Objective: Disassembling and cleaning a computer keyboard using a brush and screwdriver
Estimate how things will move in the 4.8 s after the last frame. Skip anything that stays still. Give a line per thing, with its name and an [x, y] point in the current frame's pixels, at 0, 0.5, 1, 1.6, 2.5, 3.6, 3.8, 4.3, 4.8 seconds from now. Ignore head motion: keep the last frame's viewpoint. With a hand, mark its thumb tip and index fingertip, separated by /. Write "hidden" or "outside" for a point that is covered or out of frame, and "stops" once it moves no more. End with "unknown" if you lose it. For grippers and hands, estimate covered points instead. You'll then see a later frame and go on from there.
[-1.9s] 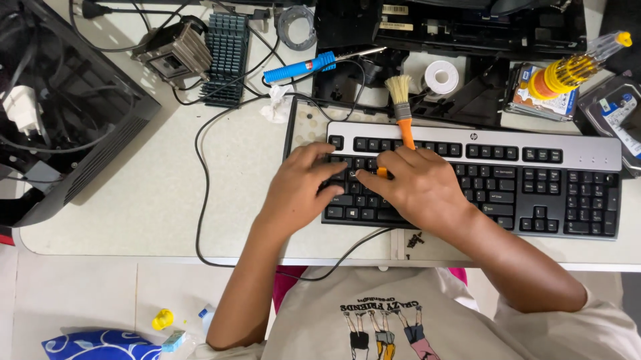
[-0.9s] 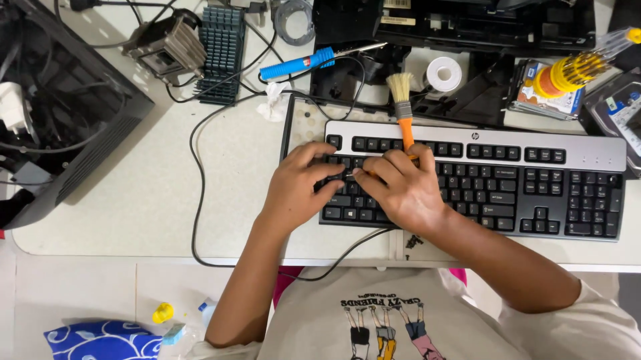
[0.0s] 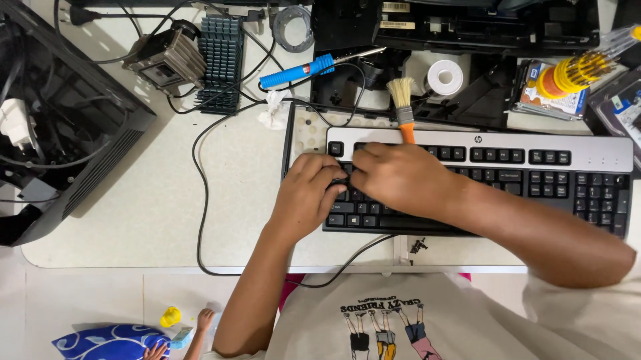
small orange screwdriver: hidden [361, 184] [356, 179] [384, 172] [364, 184] [359, 178] stops
right hand: [365, 176]/[368, 180] [366, 186]/[372, 185] [350, 173]/[371, 166] [362, 180]/[371, 181] [378, 182]/[379, 189] [369, 174]/[380, 190] [369, 172]/[380, 187] [363, 173]/[383, 189] [365, 178]/[384, 187]

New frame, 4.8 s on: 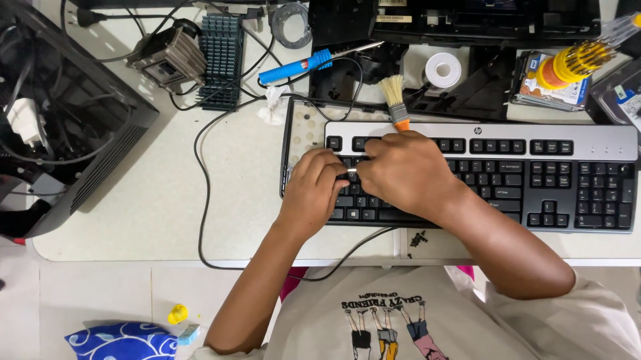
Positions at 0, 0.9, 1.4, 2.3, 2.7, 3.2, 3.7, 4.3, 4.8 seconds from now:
small orange screwdriver: [356, 171] [355, 171] [350, 170] [343, 174] [340, 176] [349, 179] [414, 199] [478, 172] [515, 155]
left hand: [350, 177]/[344, 172] [350, 176]/[345, 172] [349, 178]/[342, 159] [351, 177]/[343, 164] [348, 179]/[342, 167] [325, 164]/[327, 160] [380, 177]/[384, 180] [404, 182]/[394, 143] [342, 126]/[356, 106]
right hand: [362, 170]/[381, 179] [362, 170]/[370, 173] [362, 169]/[365, 175] [350, 171]/[366, 175] [348, 175]/[366, 176] [367, 174]/[361, 172] [393, 181]/[394, 175] [434, 162]/[439, 157] [419, 169]/[407, 176]

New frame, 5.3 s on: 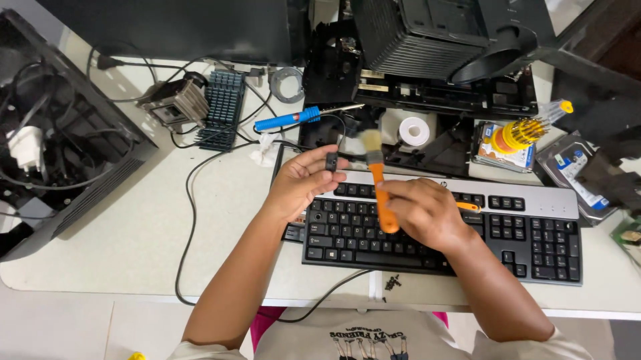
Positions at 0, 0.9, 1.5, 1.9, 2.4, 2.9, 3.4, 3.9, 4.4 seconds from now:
orange-handled paintbrush: [379, 180] [414, 191] [422, 188] [409, 210] [415, 218] [395, 220] [394, 210] [356, 213] [346, 217]
black keycap: [332, 161] [346, 186] [347, 186] [339, 183] [341, 180] [322, 162] [302, 143] [316, 152] [318, 154]
left hand: [331, 176]/[335, 149] [350, 201]/[352, 175] [348, 200]/[354, 175] [340, 186]/[354, 179] [337, 184]/[347, 171] [339, 189]/[345, 171] [301, 152]/[301, 130] [316, 159]/[323, 140] [317, 159]/[324, 143]
right hand: [391, 207]/[386, 205] [431, 219]/[424, 216] [450, 220]/[449, 209] [461, 232]/[444, 214] [460, 235]/[448, 225] [413, 244]/[408, 242] [413, 230]/[409, 217] [361, 220]/[366, 206] [364, 197]/[359, 191]

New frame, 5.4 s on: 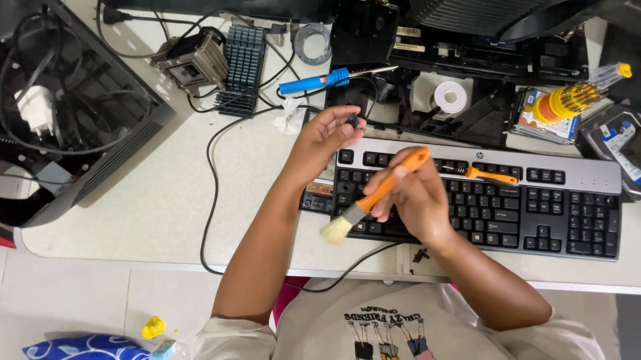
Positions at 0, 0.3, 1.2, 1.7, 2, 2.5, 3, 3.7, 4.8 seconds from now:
orange-handled paintbrush: [377, 195] [379, 181] [424, 171] [494, 142] [489, 148] [485, 150] [483, 151] stops
black keycap: [353, 120] [352, 119] [360, 127] [361, 148] [360, 175] hidden hidden hidden hidden
left hand: [352, 126]/[358, 109] [353, 126]/[358, 108] [364, 141]/[366, 112] [372, 157]/[366, 132] [377, 185]/[357, 170] [342, 190]/[345, 177] [330, 193]/[363, 167] [340, 174]/[347, 153] [323, 191]/[346, 189]
right hand: [401, 165]/[394, 160] [397, 170]/[394, 163] [475, 159]/[466, 149] [536, 137]/[530, 131] [530, 145]/[519, 133] [524, 146]/[515, 136] [522, 146]/[511, 136] [517, 146]/[506, 135] [516, 146]/[508, 137]

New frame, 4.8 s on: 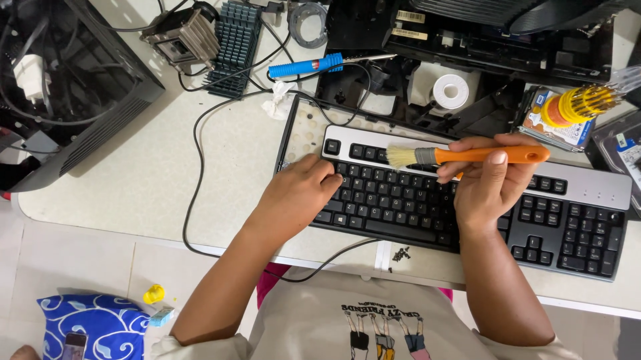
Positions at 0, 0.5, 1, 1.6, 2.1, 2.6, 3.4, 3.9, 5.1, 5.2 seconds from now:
orange-handled paintbrush: [467, 155] [467, 157] [467, 157] [463, 159] [457, 160] [452, 161] [363, 231] [548, 241] [609, 213] outside
black and silver keyboard top panel: [471, 202] [471, 202] [471, 202] [471, 202] [471, 202] [471, 202] [471, 202] [471, 202] [493, 204] [504, 201]
left hand: [305, 182]/[328, 182] [323, 180]/[334, 179] [320, 178]/[334, 173] [316, 186]/[334, 176] [353, 204]/[334, 181] [352, 204]/[334, 181] [337, 242]/[326, 165] [346, 244]/[345, 172] [363, 218]/[363, 207] [363, 202]/[362, 193]
right hand: [504, 152]/[499, 141] [504, 155]/[498, 144] [503, 155]/[501, 145] [499, 155]/[492, 145] [492, 156]/[485, 147] [490, 159]/[482, 147] [366, 232]/[367, 224] [540, 230]/[566, 226] [616, 217]/[617, 205] outside

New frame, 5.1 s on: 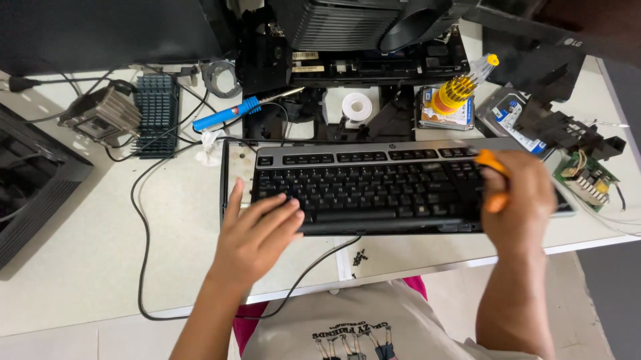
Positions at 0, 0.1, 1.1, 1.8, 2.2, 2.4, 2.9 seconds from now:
orange-handled paintbrush: [491, 165] [517, 168] [475, 204] [289, 173] [286, 158] [331, 167] [403, 164]
black and silver keyboard top panel: [406, 183] [409, 177] [401, 116] [402, 116] [393, 113] [398, 116] [393, 115]
left hand: [308, 227]/[302, 217] [302, 212]/[296, 203] [232, 103]/[248, 99] [209, 96]/[250, 89] [195, 104]/[246, 87] [202, 103]/[247, 91] [233, 101]/[247, 98]
right hand: [496, 167]/[493, 158] [520, 176]/[524, 161] [493, 256]/[484, 191] [285, 198]/[280, 191] [277, 182]/[275, 171] [320, 193]/[316, 182] [388, 184]/[386, 179]

